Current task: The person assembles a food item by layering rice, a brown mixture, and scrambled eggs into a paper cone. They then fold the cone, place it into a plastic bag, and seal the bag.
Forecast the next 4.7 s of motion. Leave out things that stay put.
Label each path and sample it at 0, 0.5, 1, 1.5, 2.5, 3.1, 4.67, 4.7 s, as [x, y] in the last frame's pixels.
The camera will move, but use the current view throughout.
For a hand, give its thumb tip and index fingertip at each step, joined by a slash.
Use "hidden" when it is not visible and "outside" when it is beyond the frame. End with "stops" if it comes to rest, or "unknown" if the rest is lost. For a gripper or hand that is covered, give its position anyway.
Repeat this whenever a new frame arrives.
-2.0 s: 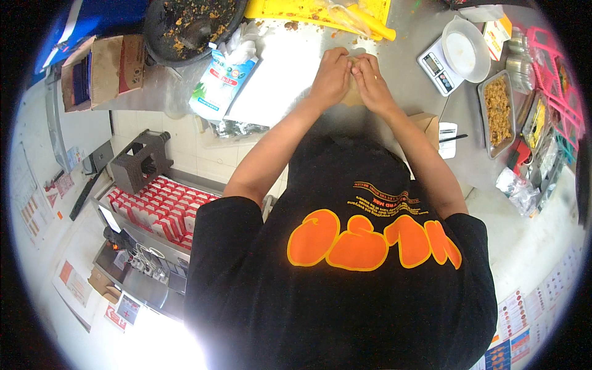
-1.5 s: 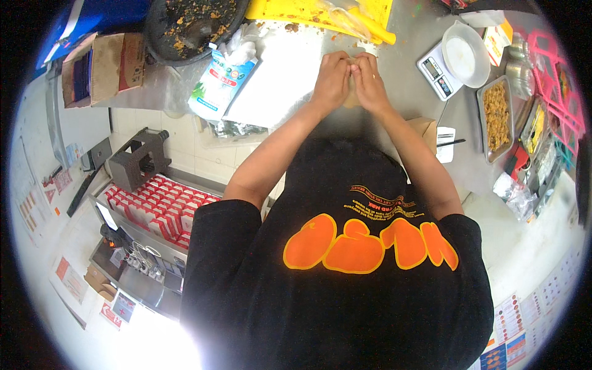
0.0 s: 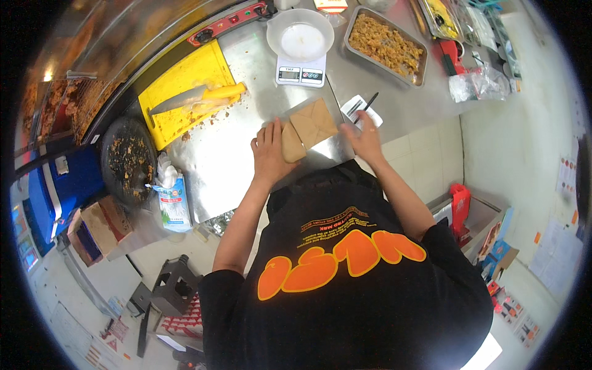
folded brown paper packet: [292, 143] [274, 149] stops
white printed receipt: [361, 113] [367, 125] [355, 90] [382, 84] [439, 71] hidden hidden hidden
knotted clear plastic bag with white contents: [464, 88] [464, 88] [464, 88] [457, 89] [438, 51] stops
left hand: [297, 164]/[277, 120] [350, 144]/[335, 144] [355, 97]/[354, 90] [382, 90]/[380, 84] [447, 85]/[441, 72] [442, 80]/[439, 68] [451, 84]/[445, 64] [450, 85]/[445, 66]
right hand: [343, 128]/[358, 113] [371, 126]/[367, 121] [407, 93]/[405, 90] [462, 82]/[466, 84] [448, 67]/[445, 67] [448, 77]/[445, 80] [460, 81]/[458, 81] [462, 80]/[460, 80]

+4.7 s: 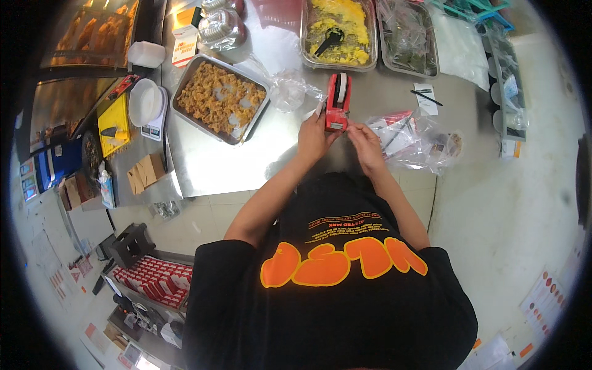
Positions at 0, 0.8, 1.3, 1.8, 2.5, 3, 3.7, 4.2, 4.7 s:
folded brown paper packet: [137, 179] [137, 179] [137, 179] [137, 179] [137, 179] [139, 172] [141, 180] [141, 179] [158, 180]
folded brown paper packet: [152, 168] [152, 168] [152, 168] [152, 168] [152, 168] [158, 168] [152, 174] [155, 169] [188, 161]
white printed receipt: hidden [298, 154] [203, 166] [160, 166] [162, 160] [157, 163] [142, 164] [142, 176] [161, 188]
left hand: [334, 135]/[326, 108] [294, 167]/[292, 164] [197, 187]/[195, 186] [153, 181]/[151, 181] [146, 169]/[144, 167] [145, 172]/[141, 171] [141, 179]/[152, 169] [130, 179]/[141, 169] [146, 186]/[160, 177]
right hand: [352, 130]/[348, 129] [289, 137]/[288, 132] [195, 140]/[197, 137] [162, 149]/[166, 147] [174, 156]/[176, 157] [162, 163]/[160, 150] [138, 184]/[124, 171] [133, 167]/[146, 163] [146, 182]/[161, 168]

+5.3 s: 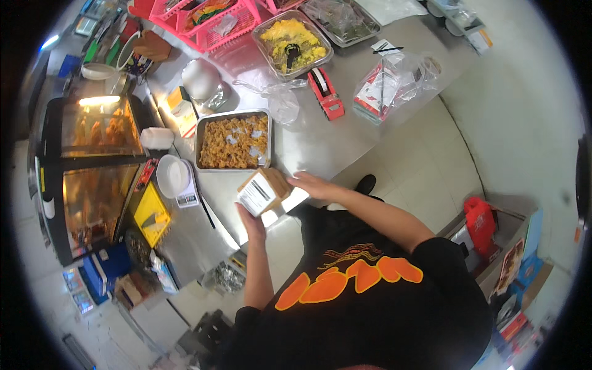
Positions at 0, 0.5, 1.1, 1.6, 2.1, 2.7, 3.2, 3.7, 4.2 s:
folded brown paper packet: [276, 183] hidden hidden hidden [341, 119] stops
knotted clear plastic bag with white contents: [281, 103] [274, 104] [290, 44] outside [424, 4] [427, 3] [412, 16] [417, 20] [416, 22]
left hand: [237, 204]/[246, 194] [282, 107]/[262, 106] [235, 41]/[253, 38] outside outside outside outside/[400, 5] [410, 0]/[403, 11] [411, 8]/[400, 16]
right hand: [293, 181]/[299, 178] [428, 154]/[428, 151] [487, 106]/[485, 108] [467, 35]/[464, 36] [466, 34]/[464, 34] [461, 30]/[458, 30] [461, 31]/[459, 31] [460, 31]/[458, 31] [448, 29]/[444, 29]

